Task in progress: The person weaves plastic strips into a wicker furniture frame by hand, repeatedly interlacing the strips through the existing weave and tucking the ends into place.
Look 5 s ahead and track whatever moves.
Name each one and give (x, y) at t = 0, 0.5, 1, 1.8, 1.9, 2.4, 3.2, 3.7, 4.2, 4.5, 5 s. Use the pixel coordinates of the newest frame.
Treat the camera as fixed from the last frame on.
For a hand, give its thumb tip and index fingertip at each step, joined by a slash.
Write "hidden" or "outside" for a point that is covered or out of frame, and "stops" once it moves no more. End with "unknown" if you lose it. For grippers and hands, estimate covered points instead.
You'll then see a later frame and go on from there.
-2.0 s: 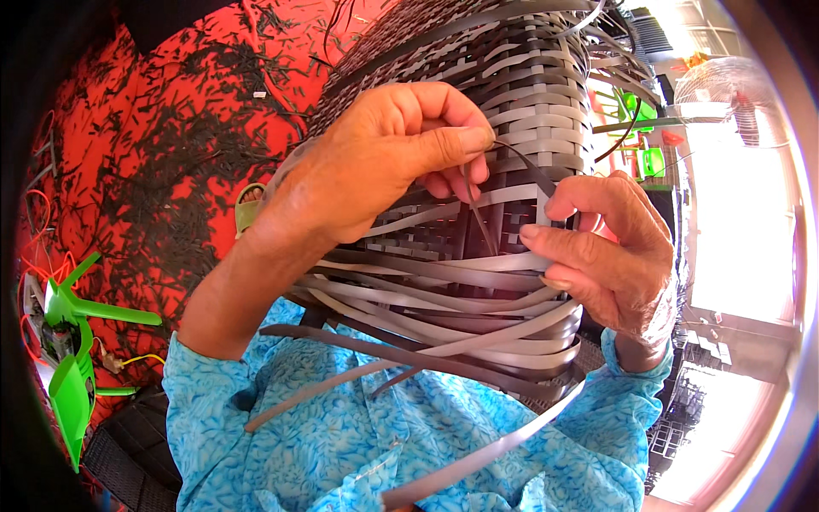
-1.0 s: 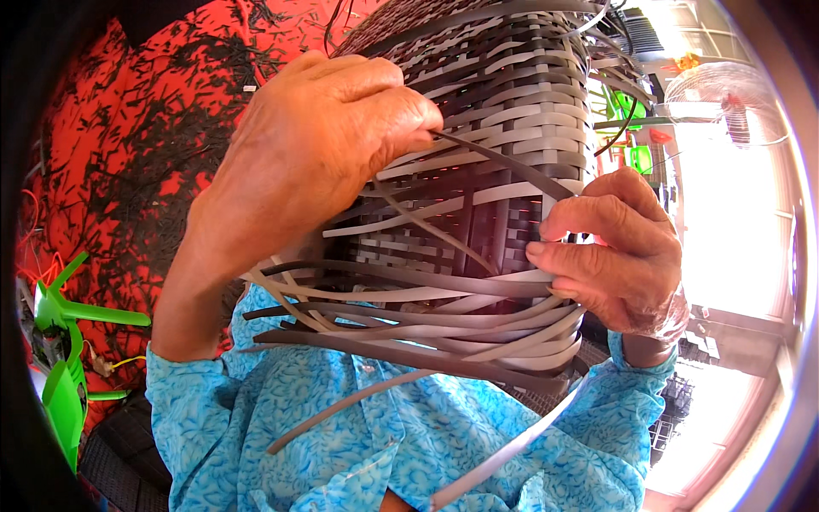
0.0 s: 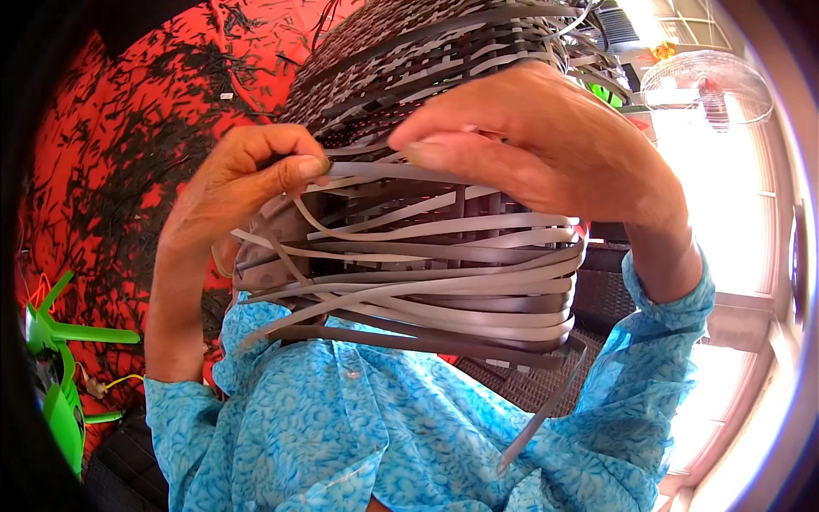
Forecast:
woven wicker furniture frame: (448, 186) (448, 186) (444, 169) (453, 165) (453, 165) (459, 162) (482, 155) (468, 153) (503, 158) (517, 159) (513, 160)
dark brown plastic strip: (377, 170) (346, 113) (335, 89) (607, 197) (612, 197) (612, 211) (453, 195) (369, 197) (246, 167) (507, 204) (454, 192)
light gray plastic strip: (448, 228) (448, 228) (535, 240) (536, 243) (536, 243) (541, 241) (490, 221) (490, 221) (437, 256) (462, 244) (462, 244)
left hand: (319, 168)/(314, 187) (361, 195)/(331, 129) (471, 313)/(488, 250) (467, 242)/(476, 213) (469, 243)/(479, 214) (472, 239)/(480, 211) (345, 180)/(354, 187) (228, 166)/(233, 177) (224, 144)/(223, 151) (325, 125)/(324, 104) (478, 213)/(521, 187)
right hand: (434, 153)/(420, 133) (386, 124)/(407, 142) (339, 75)/(332, 96) (666, 166)/(695, 163) (681, 167)/(704, 164) (669, 179)/(715, 179) (561, 179)/(555, 146) (562, 239)/(567, 207) (555, 294)/(554, 246) (576, 227)/(574, 213) (552, 214)/(565, 201)

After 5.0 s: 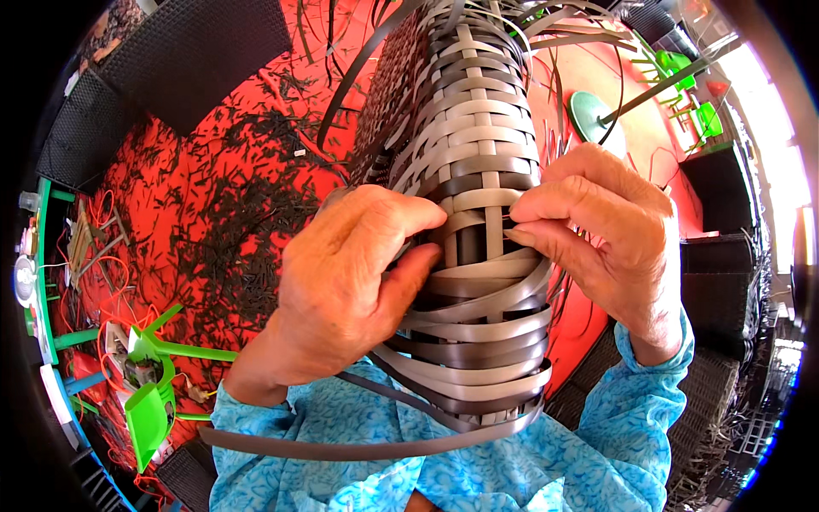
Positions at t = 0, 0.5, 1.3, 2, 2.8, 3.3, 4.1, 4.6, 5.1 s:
woven wicker furniture frame: (461, 179) (454, 176) (440, 175) (400, 210) (383, 249) (376, 261) (381, 223) (383, 202) (385, 196)
dark brown plastic strip: (466, 219) (469, 221) (473, 213) (409, 229) (409, 229) (409, 229) hidden hidden hidden
light gray plastic strip: (480, 271) (480, 271) (480, 271) (505, 312) (533, 344) (540, 348) (486, 248) (452, 218) (497, 247)
left hand: (420, 251)/(435, 216) (415, 235)/(423, 219) (418, 196)/(416, 205) (401, 369)/(403, 346) (429, 366)/(434, 341) (425, 382)/(429, 362) (406, 269)/(410, 281) (377, 233)/(378, 245) (441, 271)/(445, 252)
right hand: (529, 231)/(531, 212) (522, 235)/(521, 216) (504, 214)/(511, 184) (478, 268)/(412, 229) (505, 323)/(441, 297) (475, 329)/(470, 299) (473, 266)/(419, 229) (487, 233)/(448, 211) (482, 249)/(416, 218)

